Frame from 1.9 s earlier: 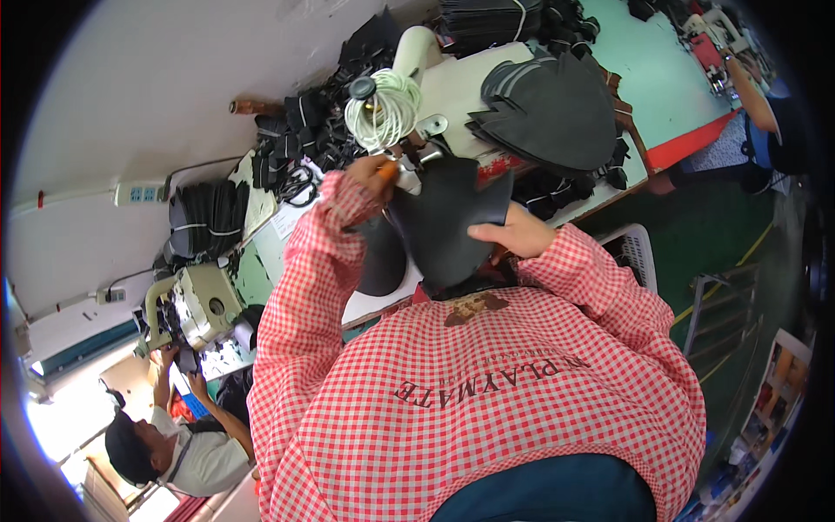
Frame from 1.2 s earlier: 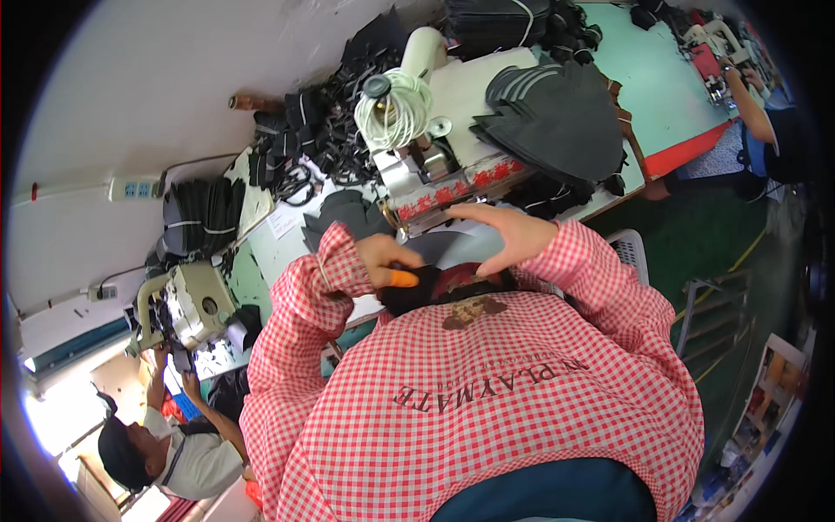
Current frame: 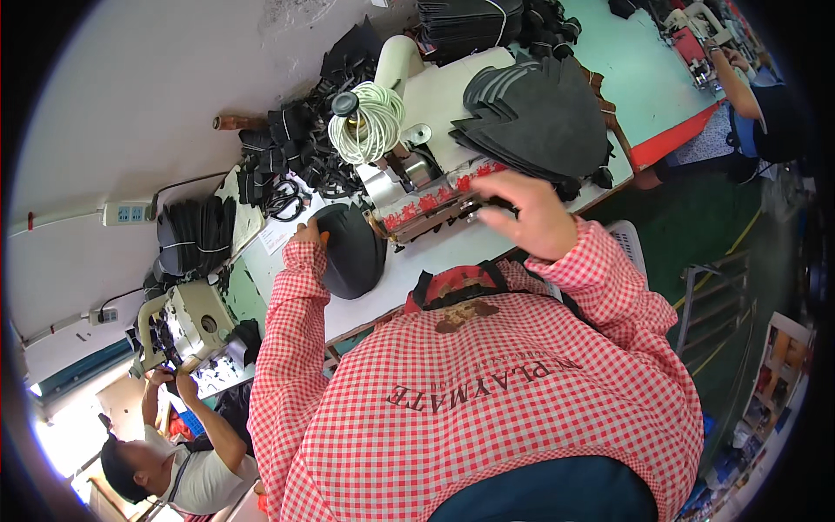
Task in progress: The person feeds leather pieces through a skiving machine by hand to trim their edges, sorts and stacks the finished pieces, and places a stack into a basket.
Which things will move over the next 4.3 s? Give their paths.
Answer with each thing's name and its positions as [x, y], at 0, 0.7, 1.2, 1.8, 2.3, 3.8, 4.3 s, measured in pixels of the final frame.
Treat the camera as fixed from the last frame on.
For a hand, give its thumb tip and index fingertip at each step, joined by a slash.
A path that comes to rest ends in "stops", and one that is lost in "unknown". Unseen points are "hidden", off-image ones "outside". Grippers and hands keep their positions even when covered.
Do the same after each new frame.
black leather shoe piece: [350, 248] [351, 248] [323, 240] [323, 240] [323, 240] hidden hidden
black leather shoe piece: [545, 125] [545, 129] [499, 184] [453, 235] [439, 240] [426, 233] [352, 249]
black leather shoe piece: hidden hidden [544, 125] [544, 125] [544, 125] [544, 125] [566, 132]
left hand: [326, 235]/[310, 221] [326, 228]/[313, 217] [409, 215]/[398, 187] [404, 213]/[412, 205] [410, 191]/[395, 191] [387, 190]/[380, 191] [329, 228]/[318, 213]
right hand: [492, 212]/[484, 180] [526, 164]/[537, 117] [533, 183]/[522, 172] [497, 214]/[484, 208] [473, 240]/[464, 244] [450, 213]/[445, 213] [576, 147]/[571, 128]

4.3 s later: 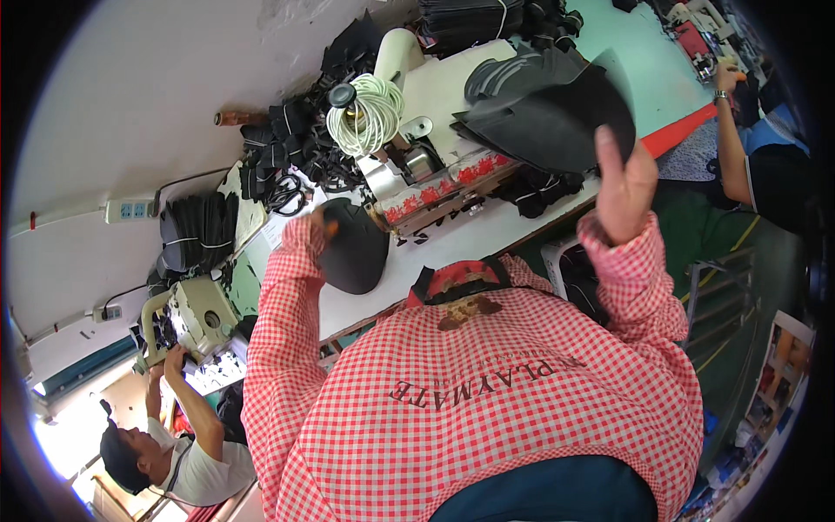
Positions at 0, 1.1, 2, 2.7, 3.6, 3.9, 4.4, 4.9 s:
black leather shoe piece: [352, 245] [368, 268] hidden hidden hidden hidden hidden hidden
black leather shoe piece: [568, 124] [428, 231] [362, 255] [367, 253] [374, 272] hidden hidden hidden
black leather shoe piece: hidden [542, 112] [542, 112] [544, 107] [434, 228] [359, 258] [345, 220] [345, 220]
black leather shoe piece: hidden hidden hidden hidden [542, 109] [587, 117] [427, 268] [440, 223]
left hand: [329, 224]/[317, 210] [398, 177]/[395, 176] [340, 238]/[329, 220] [344, 238]/[328, 220] [399, 175]/[396, 178] [336, 225]/[326, 211] [422, 258]/[429, 248] [396, 177]/[390, 180]
right hand: [577, 139]/[572, 120] [451, 232]/[443, 236] [551, 167]/[545, 129] [545, 153]/[543, 120] [465, 221]/[458, 220] [592, 130]/[589, 103] [474, 243]/[450, 210] [458, 179]/[456, 183]

